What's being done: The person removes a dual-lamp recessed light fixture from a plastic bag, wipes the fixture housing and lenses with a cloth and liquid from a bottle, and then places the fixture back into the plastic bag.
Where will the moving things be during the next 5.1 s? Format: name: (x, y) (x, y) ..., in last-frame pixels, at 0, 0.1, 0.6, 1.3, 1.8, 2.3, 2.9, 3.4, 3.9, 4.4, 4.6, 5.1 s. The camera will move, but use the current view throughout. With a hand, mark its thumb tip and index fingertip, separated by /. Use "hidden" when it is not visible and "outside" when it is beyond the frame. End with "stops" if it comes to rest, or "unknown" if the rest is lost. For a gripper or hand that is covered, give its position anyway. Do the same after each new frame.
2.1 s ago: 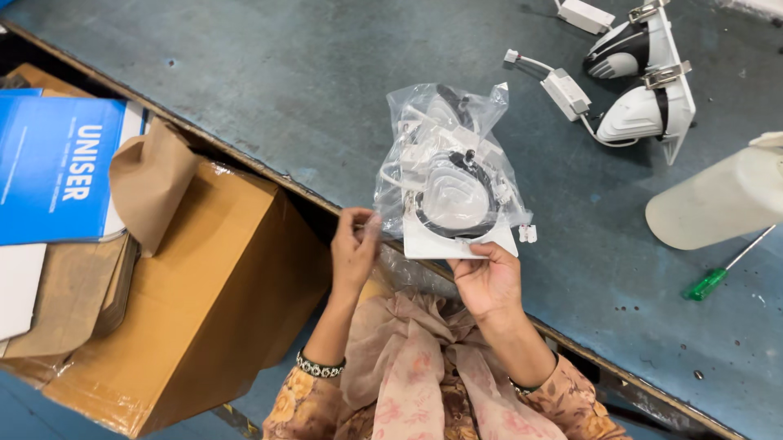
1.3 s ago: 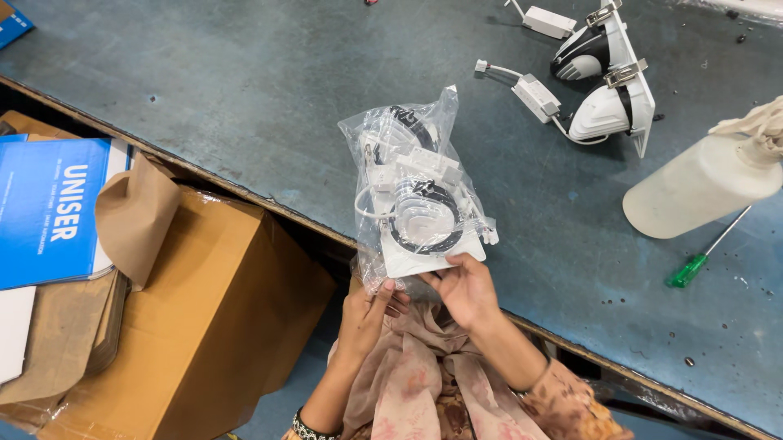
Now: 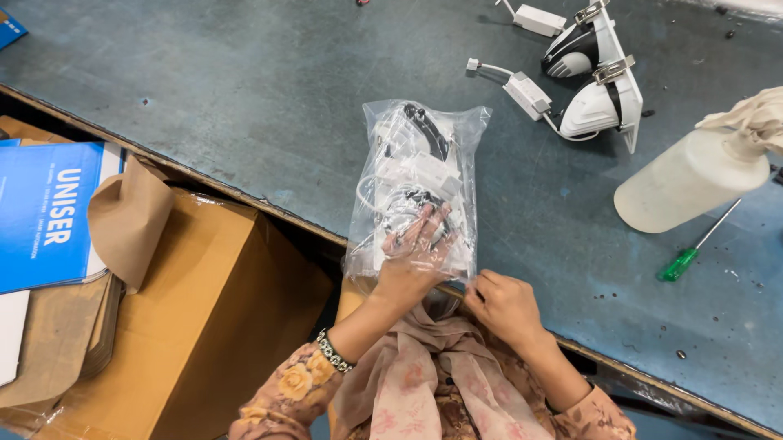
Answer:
white dual-lamp recessed light fixture: (418, 189) (419, 185) (429, 172) (417, 173) (297, 134) (156, 64) (157, 28) (157, 28) hidden hidden hidden hidden
clear plastic bag: (416, 189) (417, 184) (430, 169) (418, 159) (280, 110) (148, 55) (165, 13) (165, 13) hidden hidden hidden hidden
white dual-lamp recessed light fixture: (599, 78) (599, 78) (599, 78) (599, 78) (599, 78) (599, 78) (599, 78) (513, 121) (415, 183) (412, 184) (411, 182) (417, 177)
off-white wiping cloth: (751, 117) (751, 117) (751, 117) (751, 117) (751, 117) (751, 117) (751, 117) (751, 117) (751, 117) (737, 109) (747, 97) (508, 225)
left hand: (461, 268)/(454, 234) (467, 254)/(460, 223) (422, 338)/(453, 301) (434, 191)/(425, 185) (319, 138)/(307, 141) (202, 32)/(149, 6) (354, 187)/(350, 174) (352, 184)/(352, 177) (341, 206)/(339, 177) (325, 202)/(332, 178) (328, 203)/(334, 180) (376, 262)/(379, 258)
right hand: (468, 287)/(478, 289) (472, 282)/(479, 284) (493, 263)/(496, 271) (488, 266)/(491, 268) (489, 263)/(490, 266) (495, 266)/(497, 270) (611, 86)/(670, 65) (502, 178)/(522, 145) (770, 115)/outside (742, 144)/(760, 131) outside (549, 211)/(527, 208)

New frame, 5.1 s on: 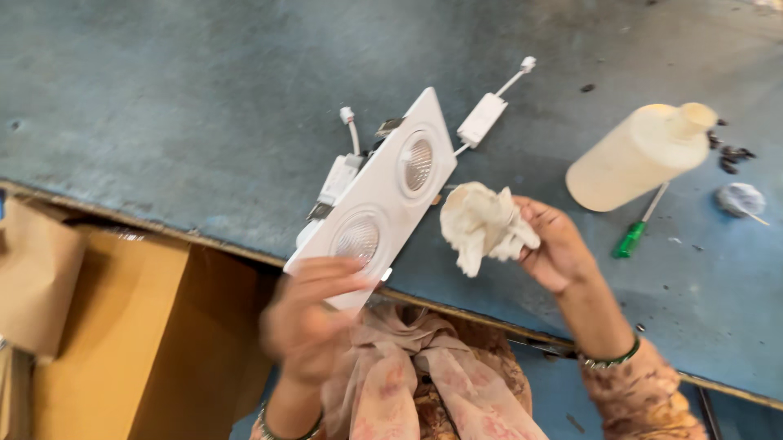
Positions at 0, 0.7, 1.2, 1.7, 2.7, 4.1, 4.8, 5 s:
off-white wiping cloth: (485, 225) (448, 283) (458, 264) (425, 173) (349, 228) (393, 151) (407, 130) (407, 122)
left hand: (355, 326)/(357, 314) (404, 229)/(407, 228) (430, 246)/(430, 236) (292, 290)/(255, 250) (285, 266)/(327, 201) (344, 245)/(336, 203) stops
right hand: (527, 206)/(503, 204) (482, 282)/(466, 278) (500, 255)/(477, 242) (438, 200)/(434, 190) (320, 322)/(320, 265) (374, 233)/(389, 169) (424, 163)/(420, 148) (411, 143)/(411, 130)

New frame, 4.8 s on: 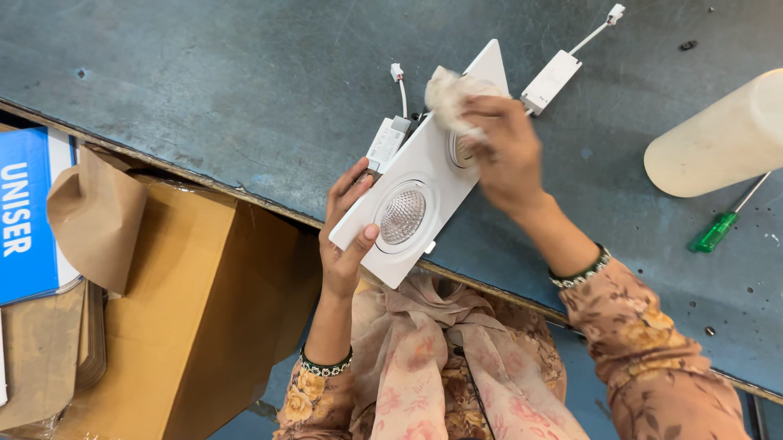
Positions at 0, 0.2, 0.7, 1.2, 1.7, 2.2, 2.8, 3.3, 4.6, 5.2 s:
off-white wiping cloth: (455, 100) (457, 91) (457, 89) (452, 83) (530, 97) (452, 80) (499, 62) (492, 136) (455, 230) (379, 230)
left hand: (377, 228)/(371, 181) (376, 230)/(369, 182) (380, 234)/(375, 184) (376, 233)/(369, 182) (376, 226)/(368, 177) (382, 224)/(371, 175) (381, 226)/(368, 174) (381, 226)/(368, 175) (363, 215)/(365, 166) (319, 224)/(362, 159)
right hand: (471, 135)/(469, 118) (458, 112)/(460, 97) (469, 112)/(460, 106) (462, 106)/(448, 103) (548, 53)/(559, 49) (467, 107)/(454, 99) (494, 59)/(502, 50) (489, 152)/(492, 148) (419, 252)/(417, 250) (366, 252)/(358, 247)

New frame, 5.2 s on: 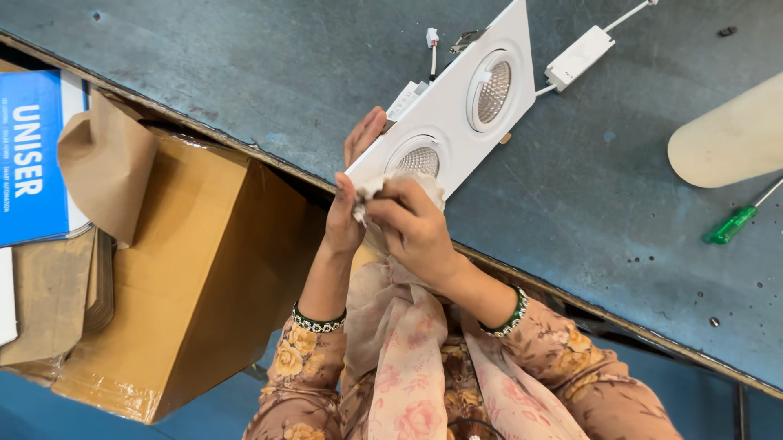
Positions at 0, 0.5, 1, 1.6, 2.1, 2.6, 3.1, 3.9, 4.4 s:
off-white wiping cloth: (394, 193) (479, 231) (435, 222) (436, 225) (449, 226) (466, 182) (428, 233) (466, 223) (410, 270)
left hand: (338, 177)/(383, 118) (369, 165)/(378, 125) (371, 160)/(381, 124) (376, 163)/(382, 124) (376, 163)/(384, 124) (379, 162)/(385, 124) (377, 161)/(381, 124) (379, 161)/(383, 122) (372, 163)/(375, 124)
right hand: (379, 215)/(372, 208) (487, 202)/(487, 191) (440, 225)/(430, 218) (443, 218)/(441, 214) (454, 199)/(451, 195) (462, 169)/(462, 161) (430, 258)/(432, 250) (464, 169)/(458, 164) (422, 268)/(415, 263)

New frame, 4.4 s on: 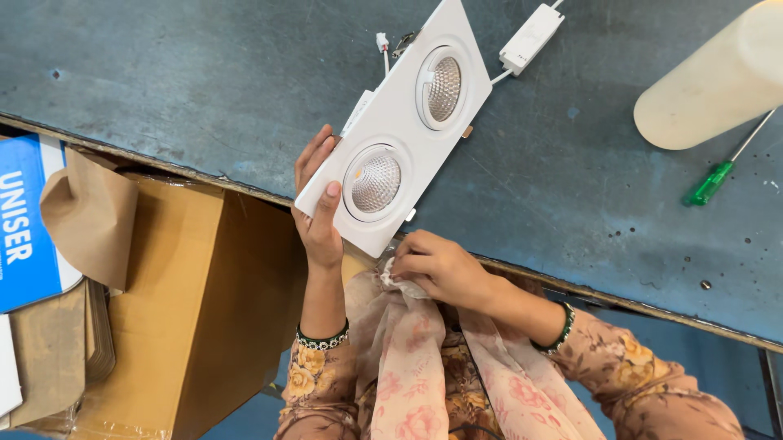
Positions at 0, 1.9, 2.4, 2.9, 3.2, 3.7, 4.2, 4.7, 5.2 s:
off-white wiping cloth: (399, 276) (765, 63) stops
crumpled clear plastic bag: hidden hidden hidden hidden hidden (422, 257) (431, 293) (436, 280) (505, 224)
left hand: (332, 182)/(331, 141) (317, 199)/(310, 140) (364, 251)/(366, 244) (385, 253)/(375, 236) (414, 265)/(395, 251) (444, 317)/(437, 303) (442, 328)/(425, 257) (424, 286)/(434, 282) (438, 249)/(448, 229)

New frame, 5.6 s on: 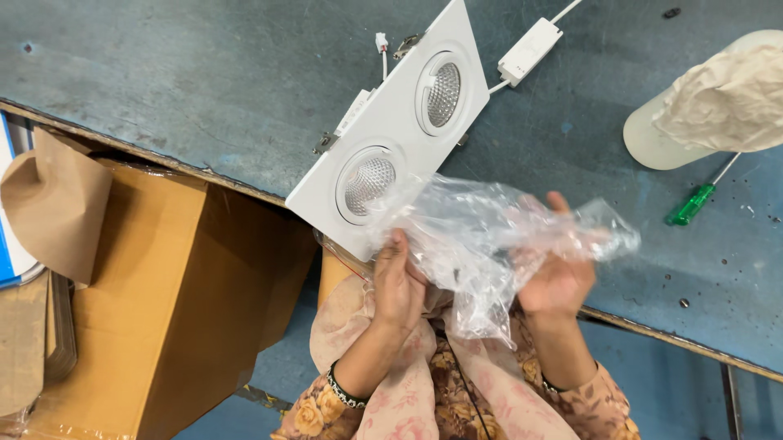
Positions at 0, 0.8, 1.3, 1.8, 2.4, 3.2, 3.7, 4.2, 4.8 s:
white dual-lamp recessed light fixture: (396, 134) (396, 134) (396, 134) (396, 134) (396, 134) (490, 181) (497, 197) (495, 206) (482, 206)
crumpled clear plastic bag: (495, 238) (517, 213) (521, 207) (470, 290) (156, 261) (366, 280) (386, 281) (323, 318) (324, 287)
left hand: (398, 233)/(422, 230) (442, 257)/(422, 224) (352, 253)/(356, 244) (456, 347)/(395, 267) (130, 255)/(75, 255) (467, 303)/(467, 304) (505, 333)/(509, 328) (371, 320)/(351, 303) (376, 277)/(359, 261)
right hand: (591, 237)/(554, 204) (568, 231)/(555, 229) (625, 214)/(606, 212) (544, 289)/(526, 269) (423, 272)/(418, 244) (601, 203)/(544, 165) (571, 197)/(576, 162) (388, 155)/(361, 159) (501, 201)/(508, 169)

